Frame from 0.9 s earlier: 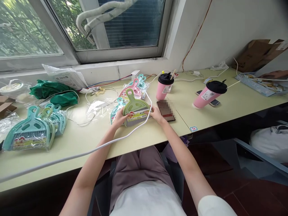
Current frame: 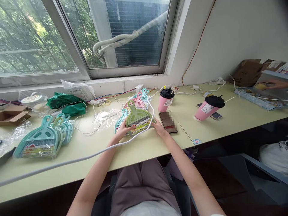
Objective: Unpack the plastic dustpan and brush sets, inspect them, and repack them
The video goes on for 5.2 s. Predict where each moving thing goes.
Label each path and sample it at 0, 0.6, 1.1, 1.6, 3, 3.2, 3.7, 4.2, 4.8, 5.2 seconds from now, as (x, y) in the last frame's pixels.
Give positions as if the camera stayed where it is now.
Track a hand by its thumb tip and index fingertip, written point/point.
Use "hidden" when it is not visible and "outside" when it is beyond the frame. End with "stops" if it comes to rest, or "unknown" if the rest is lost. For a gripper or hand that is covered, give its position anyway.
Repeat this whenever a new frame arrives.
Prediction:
green dustpan and brush set: (138, 119) (129, 115) (132, 115) (135, 115) (128, 123) (129, 123) (131, 118) (134, 116) (137, 114) (136, 114)
clear plastic bag: (104, 119) (104, 119) (104, 119) (104, 119) (107, 113) (109, 111) (109, 108) (119, 107) stops
left hand: (136, 127)/(133, 117) (128, 121)/(123, 112) (131, 122)/(125, 112) (103, 124)/(94, 116) (111, 117)/(113, 113) (117, 117)/(120, 113) (107, 111)/(101, 107) (122, 117)/(115, 106) (127, 121)/(121, 114) (131, 120)/(125, 116)
right hand: (148, 122)/(147, 118) (134, 116)/(134, 115) (134, 118)/(134, 116) (137, 118)/(136, 116) (129, 126)/(131, 123) (129, 126)/(131, 124) (133, 122)/(133, 119) (135, 119)/(134, 118) (138, 118)/(137, 116) (137, 118)/(136, 116)

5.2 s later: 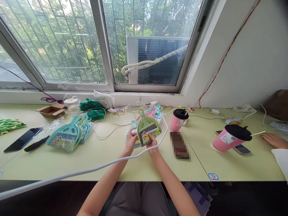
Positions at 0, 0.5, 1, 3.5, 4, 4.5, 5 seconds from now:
green dustpan and brush set: (148, 128) (149, 128) (149, 128) (152, 128) (153, 127) (152, 126) (155, 127)
clear plastic bag: (135, 118) (135, 114) (135, 112) (140, 121) (142, 124) (143, 123) (147, 122)
left hand: (142, 133)/(137, 128) (139, 130)/(141, 128) (137, 128)/(139, 127) (139, 123)/(144, 122) (149, 134)/(135, 123) (148, 132)/(139, 122) (150, 134)/(156, 127)
right hand: (148, 132)/(147, 129) (150, 132)/(149, 130) (148, 132)/(148, 130) (153, 131)/(153, 130) (153, 133)/(155, 132) stops

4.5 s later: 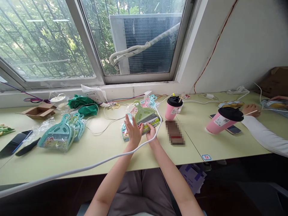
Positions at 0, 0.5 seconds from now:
left hand: (142, 123)/(131, 114) (145, 125)/(150, 118)

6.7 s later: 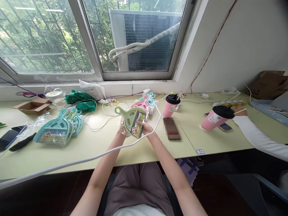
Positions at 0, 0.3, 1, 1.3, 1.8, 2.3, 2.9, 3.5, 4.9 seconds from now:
green dustpan and brush set: (134, 121) (136, 122) (144, 128) (141, 125) (142, 126) (139, 127) (139, 128) stops
clear plastic bag: (132, 123) (134, 125) (144, 132) (142, 128) (142, 129) (139, 129) (139, 131) (138, 130) (137, 126)
left hand: (131, 112)/(139, 113) (126, 112)/(135, 114) (136, 128)/(137, 122) (134, 125)/(135, 119) (135, 124)/(136, 119) (133, 117)/(135, 118) (137, 112)/(139, 114) (136, 114)/(135, 114) (128, 120)/(126, 120)
right hand: (135, 121)/(137, 118) (139, 122)/(140, 118) (146, 119)/(148, 116) (148, 122)/(148, 116) (147, 122)/(147, 117) (144, 123)/(146, 119) (143, 125)/(144, 120) (147, 115)/(147, 113) (146, 120)/(148, 122)

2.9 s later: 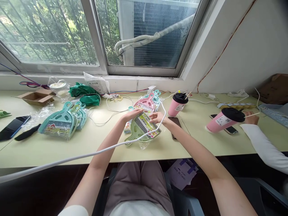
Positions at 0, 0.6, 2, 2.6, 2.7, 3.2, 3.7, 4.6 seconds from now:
green dustpan and brush set: (143, 126) (142, 128) (141, 126) (138, 126) (139, 127) (141, 130) (139, 131) (139, 128)
clear plastic bag: (144, 129) (143, 128) (141, 124) (140, 124) (140, 125) (142, 129) (139, 129) (138, 127)
left hand: (143, 110)/(144, 112) (141, 112)/(140, 111) (133, 118)/(130, 117) (132, 117)/(130, 116) (131, 116)/(130, 115) (141, 125)/(141, 122) (132, 127)/(129, 124) (139, 119)/(139, 116)
right hand: (148, 123)/(149, 118) (152, 113)/(153, 111) (151, 118)/(153, 120) (150, 121)/(152, 120) (150, 123)/(152, 119) (150, 125)/(152, 119) (150, 124)/(152, 118) (157, 115)/(153, 113)

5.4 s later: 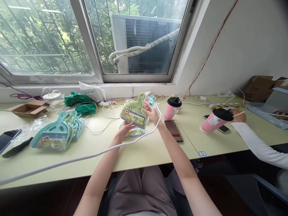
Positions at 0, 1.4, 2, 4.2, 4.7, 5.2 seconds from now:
green dustpan and brush set: (136, 112) hidden (143, 114) (140, 107) stops
clear plastic bag: (135, 112) hidden (142, 115) hidden hidden hidden
light blue dustpan and brush set: (131, 130) (130, 128) (121, 129) (140, 113) (139, 116) (139, 116)
left hand: (134, 122)/(133, 119) (123, 124)/(119, 117) (112, 125)/(112, 126) (105, 115)/(100, 109) (52, 130)/(41, 136) (32, 129)/(26, 135)

